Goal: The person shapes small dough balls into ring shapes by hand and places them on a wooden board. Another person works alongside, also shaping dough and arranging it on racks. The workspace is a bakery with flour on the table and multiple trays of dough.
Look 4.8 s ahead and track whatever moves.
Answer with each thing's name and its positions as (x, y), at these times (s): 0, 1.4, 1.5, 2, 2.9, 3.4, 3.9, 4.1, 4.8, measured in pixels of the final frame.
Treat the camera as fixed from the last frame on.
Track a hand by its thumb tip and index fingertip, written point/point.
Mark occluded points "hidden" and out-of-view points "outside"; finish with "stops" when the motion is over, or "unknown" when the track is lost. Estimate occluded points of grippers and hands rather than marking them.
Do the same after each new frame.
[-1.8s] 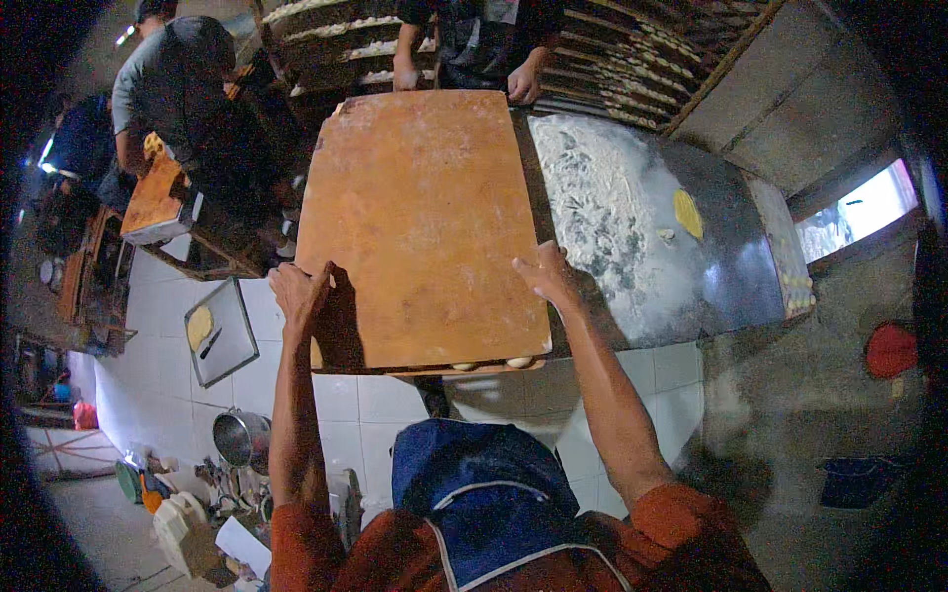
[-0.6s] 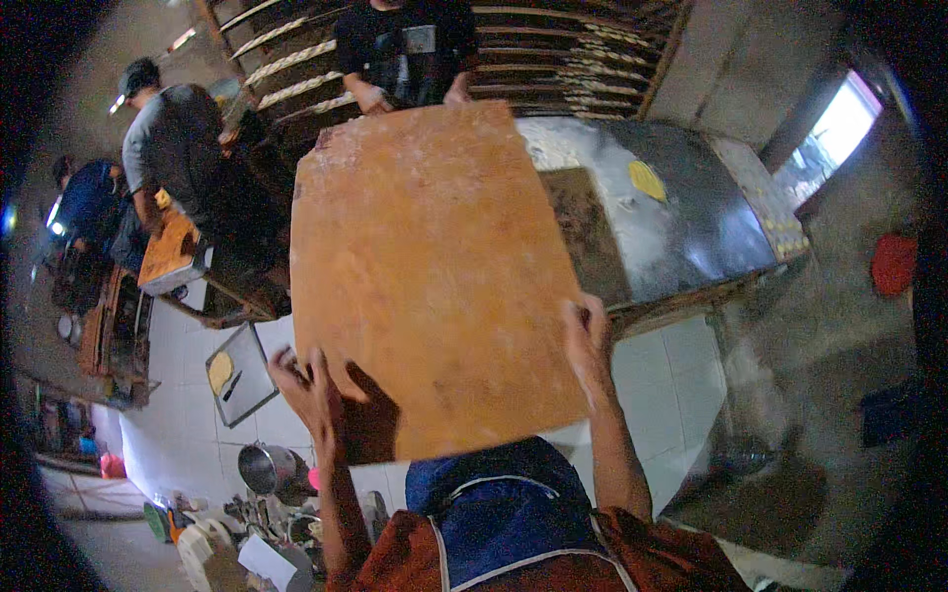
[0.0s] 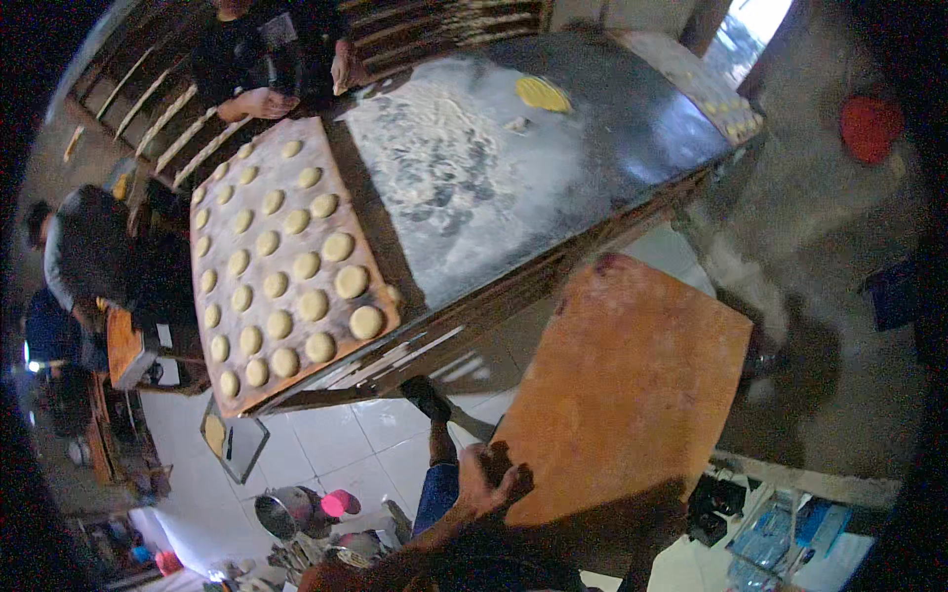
floured wooden dough board: (279, 266) (309, 261) (310, 260) (292, 248) (275, 251) stops
pale dough piece: (366, 321) (440, 356) (439, 358) (381, 320) (451, 141) (460, 120) (482, 120) (468, 138) (404, 198)
pale dough piece: (320, 346) (399, 393) (399, 395) (358, 366) (392, 245) (414, 183) stops
pale dough piece: (351, 281) (438, 318) (440, 320) (398, 298) (353, 273) stops
pale dough piece: (313, 305) (390, 345) (391, 348) (352, 322) (314, 297) stops
pale dough piece: (338, 247) (416, 274) (418, 277) (374, 253) (339, 240) stops
pale dough piece: (307, 265) (377, 296) (380, 298) (343, 276) (307, 258) stops
pale dough piece: (280, 324) (343, 365) (344, 366) (312, 343) (279, 316) stops
pale dough piece: (284, 361) (352, 409) (353, 409) (319, 385) (284, 354) stops
pale dough piece: (275, 283) (333, 316) (335, 317) (301, 293) (276, 277) stops
pale dough piece: (256, 373) (309, 415) (310, 416) (284, 393) (256, 364) stops
pale dough piece: (250, 339) (301, 378) (302, 380) (274, 356) (250, 330) stops
pale dough piece: (241, 297) (281, 325) (283, 326) (258, 302) (242, 289) stops
left hand: (511, 471)/(488, 451) (347, 419)/(343, 417) (342, 423)/(339, 420) (325, 479)/(330, 475) (409, 213)/(402, 201) (458, 154)/(458, 158) (480, 153)/(464, 150) (446, 170)/(437, 171) (387, 210)/(400, 222)
right hand: (671, 495)/(669, 498) (494, 319)/(506, 317) (496, 324)/(507, 322) (457, 342)/(464, 335) (461, 179)/(460, 167) (467, 163)/(471, 150) (479, 125)/(461, 148) (477, 134)/(478, 160) (406, 196)/(422, 222)

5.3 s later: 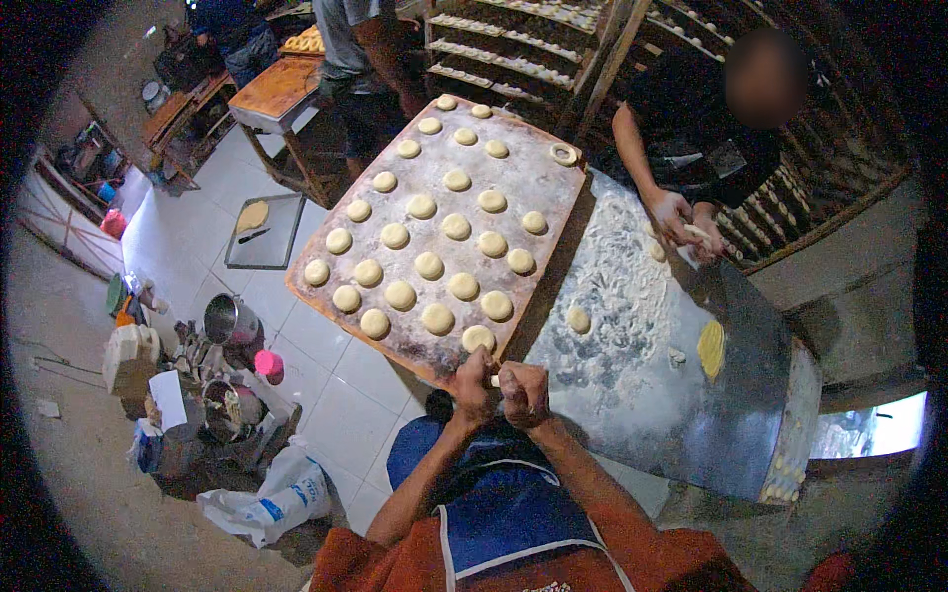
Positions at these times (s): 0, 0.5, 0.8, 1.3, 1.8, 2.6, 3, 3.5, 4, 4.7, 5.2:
pale dough piece: (496, 380) (456, 369) (468, 369) (456, 370) stops
pale dough piece: (478, 340) (478, 340) (478, 340) (608, 344) (644, 350) (605, 341) (555, 342) (484, 344) (479, 333) stops
pale dough piece: (437, 318) (437, 318) (437, 318) (523, 330) (601, 328) stops
pale dough piece: (496, 305) (496, 305) (496, 305) (496, 305) (496, 305) (496, 305) (496, 305) (496, 305) (496, 305) (629, 343) (635, 359)
pale dough piece: (464, 286) (464, 286) (464, 286) (464, 286) (464, 286) (464, 286) (464, 286) (464, 286) (464, 286) (464, 288) (534, 320)
left hand: (497, 364)/(491, 366) (442, 354)/(436, 345) (454, 358)/(445, 350) (528, 332)/(515, 314) (634, 348)/(630, 345) (579, 316)/(587, 328) (543, 315)/(542, 331) (489, 323)/(482, 329) (462, 311)/(456, 302) (460, 289)/(449, 275) (626, 359)/(623, 349)
right hand: (496, 372)/(495, 375) (485, 366)/(487, 344) (478, 358)/(478, 338) (605, 347)/(610, 339) (630, 356)/(643, 337) (610, 327)/(596, 333) (552, 332)/(547, 338) (501, 333)/(494, 347) (511, 324)/(516, 302) (614, 347)/(622, 339) (628, 369)/(638, 363)

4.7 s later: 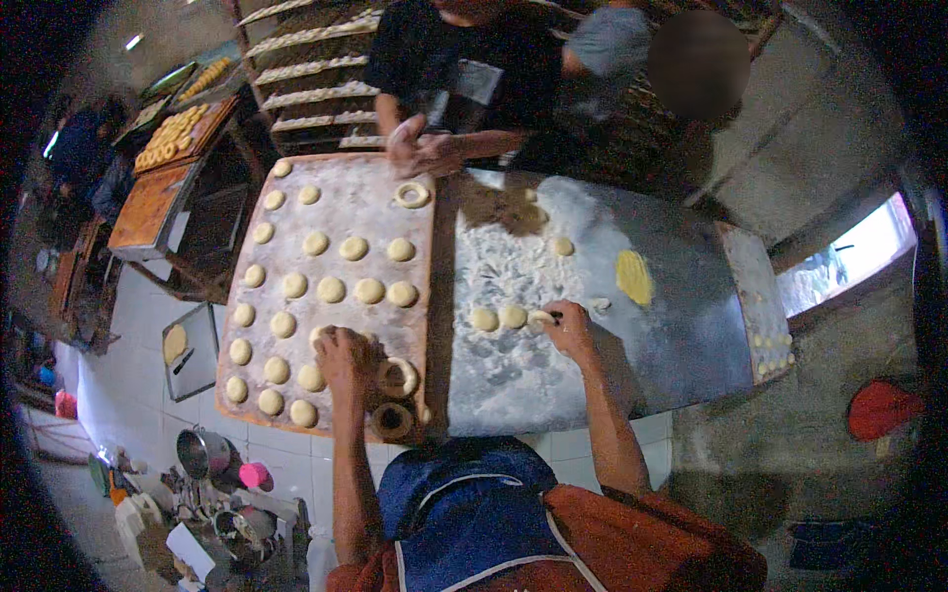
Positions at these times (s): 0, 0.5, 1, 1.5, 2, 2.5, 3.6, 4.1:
pale dough piece: (544, 317) (554, 330) (565, 327) (535, 329) (492, 335) (440, 349) (401, 334) (401, 334)
pale dough piece: (363, 342) (440, 341) (515, 338) stops
pale dough piece: (313, 377) (313, 377) (313, 377) (313, 377) (313, 377) (313, 377) (309, 375) (494, 341)
pale dough piece: (304, 413) (304, 413) (304, 413) (304, 413) (304, 413) (304, 413) (294, 409) (459, 381)
left hand: (361, 345)/(346, 336) (547, 334)/(540, 324) (561, 338)/(556, 320) (522, 314)/(521, 319) (483, 317)/(480, 330) (421, 329)/(431, 337) (314, 408)/(299, 401) (463, 391)/(457, 370)
right hand: (531, 326)/(536, 315) (555, 339)/(563, 329) (566, 333)/(559, 310) (540, 313)/(532, 315) (492, 319)/(487, 326) (443, 337)/(441, 342) (320, 380)/(306, 365) (489, 352)/(495, 340)

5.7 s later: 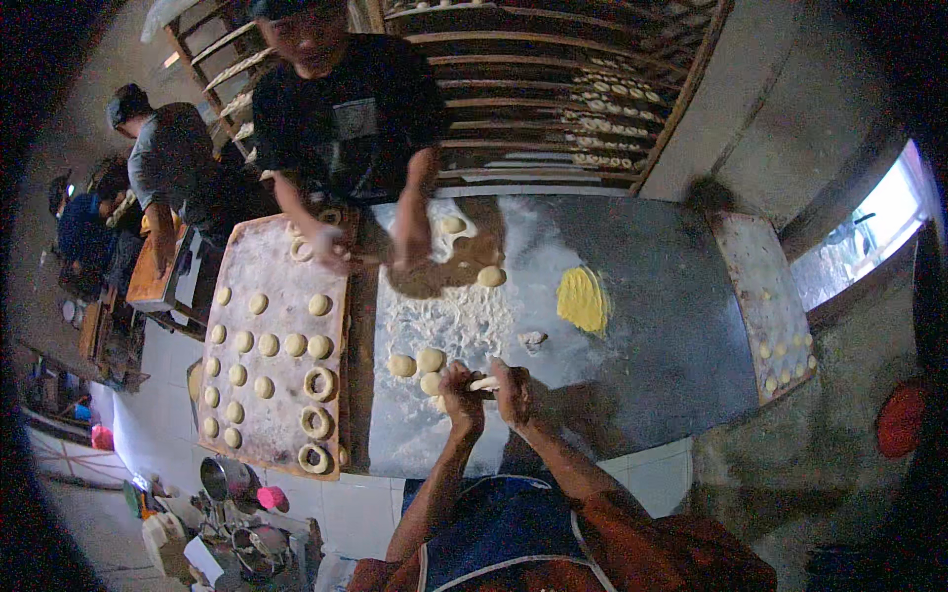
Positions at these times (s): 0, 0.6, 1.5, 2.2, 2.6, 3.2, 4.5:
pale dough piece: (483, 383) (412, 393) (296, 448) (283, 448) stops
pale dough piece: (264, 386) (264, 386) (264, 386) (263, 381) (293, 404) (502, 396) (493, 386)
left hand: (458, 368)/(469, 376) (402, 389)/(400, 395) (277, 441)/(290, 442) (269, 442)/(264, 441) (248, 442)/(239, 439) (494, 406)/(492, 394) (460, 368)/(470, 375)
right hand: (485, 382)/(490, 381) (418, 399)/(416, 383) (300, 455)/(292, 441) (274, 393)/(266, 380) (295, 411)/(302, 397) (508, 406)/(521, 392) (496, 381)/(493, 370)

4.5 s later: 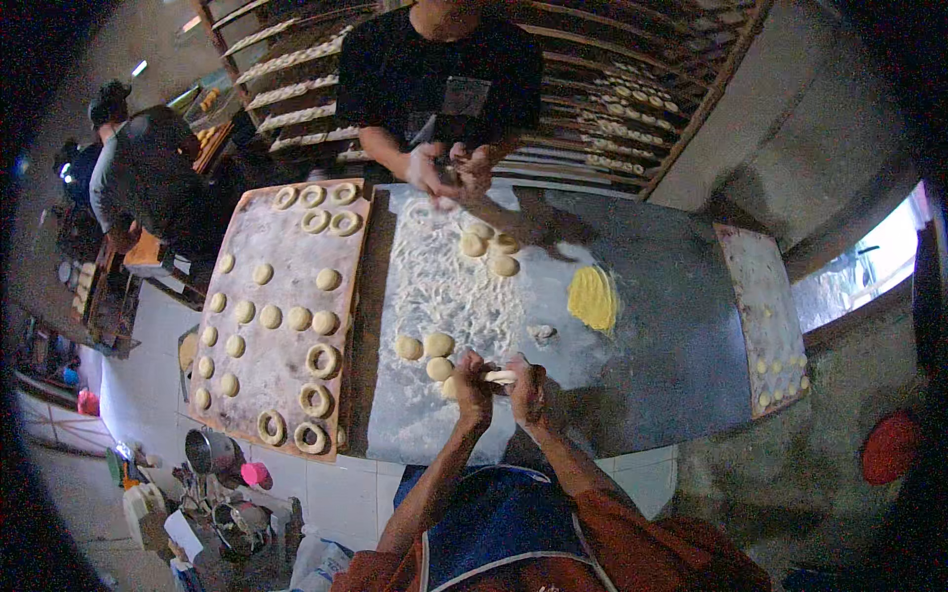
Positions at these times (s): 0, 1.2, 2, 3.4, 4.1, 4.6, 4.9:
pale dough piece: (438, 343) (438, 343) (440, 346) (477, 364) (418, 373) (366, 381) (317, 378)
pale dough piece: (499, 376) (294, 419) (279, 388) stops
left hand: (467, 355)/(476, 363) (287, 405)/(291, 414) (277, 387)/(258, 375) (442, 350)/(449, 352) (406, 361)/(410, 367) (354, 366)/(355, 374) (307, 368)/(313, 377)
right hand: (500, 371)/(497, 360) (276, 407)/(296, 419) (447, 351)/(456, 335) (505, 331)/(480, 345) (413, 359)/(424, 379) (357, 377)/(364, 371) (304, 376)/(317, 381)

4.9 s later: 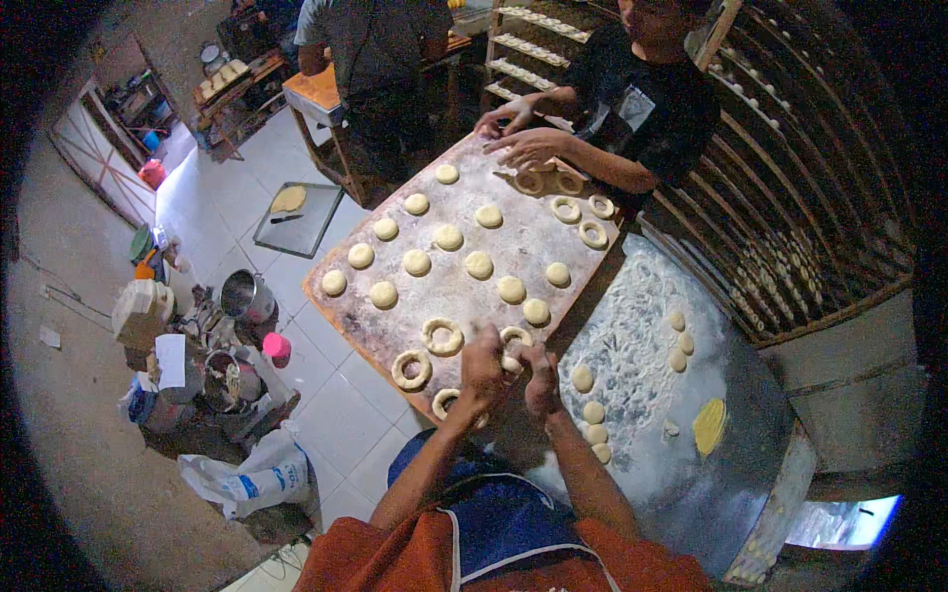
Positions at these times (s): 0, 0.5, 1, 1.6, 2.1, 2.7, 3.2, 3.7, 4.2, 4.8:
pale dough piece: (511, 360) (472, 304) (483, 312) stops
pale dough piece: (384, 295) (384, 295) (384, 295) (420, 332) (650, 393) (662, 416) (657, 428) (619, 408) (572, 384) (475, 354)
pale dough piece: (416, 262) (416, 262) (416, 262) (414, 262) (608, 370) (623, 385) stops
left hand: (499, 340)/(494, 350) (446, 337)/(440, 316) (434, 387)/(420, 358) (402, 265)/(392, 253) (603, 376)/(603, 369) (657, 413)/(657, 406) (649, 419)/(645, 411) (627, 397)/(618, 407) (568, 365)/(564, 366) (473, 328)/(468, 342)
right hand: (518, 358)/(510, 362) (496, 338)/(491, 310) (458, 325)/(448, 300) (426, 338)/(419, 319) (647, 394)/(659, 388) (657, 422)/(668, 403) (676, 414)/(657, 424) (616, 399)/(603, 400) (572, 373)/(573, 358) (476, 355)/(480, 339)

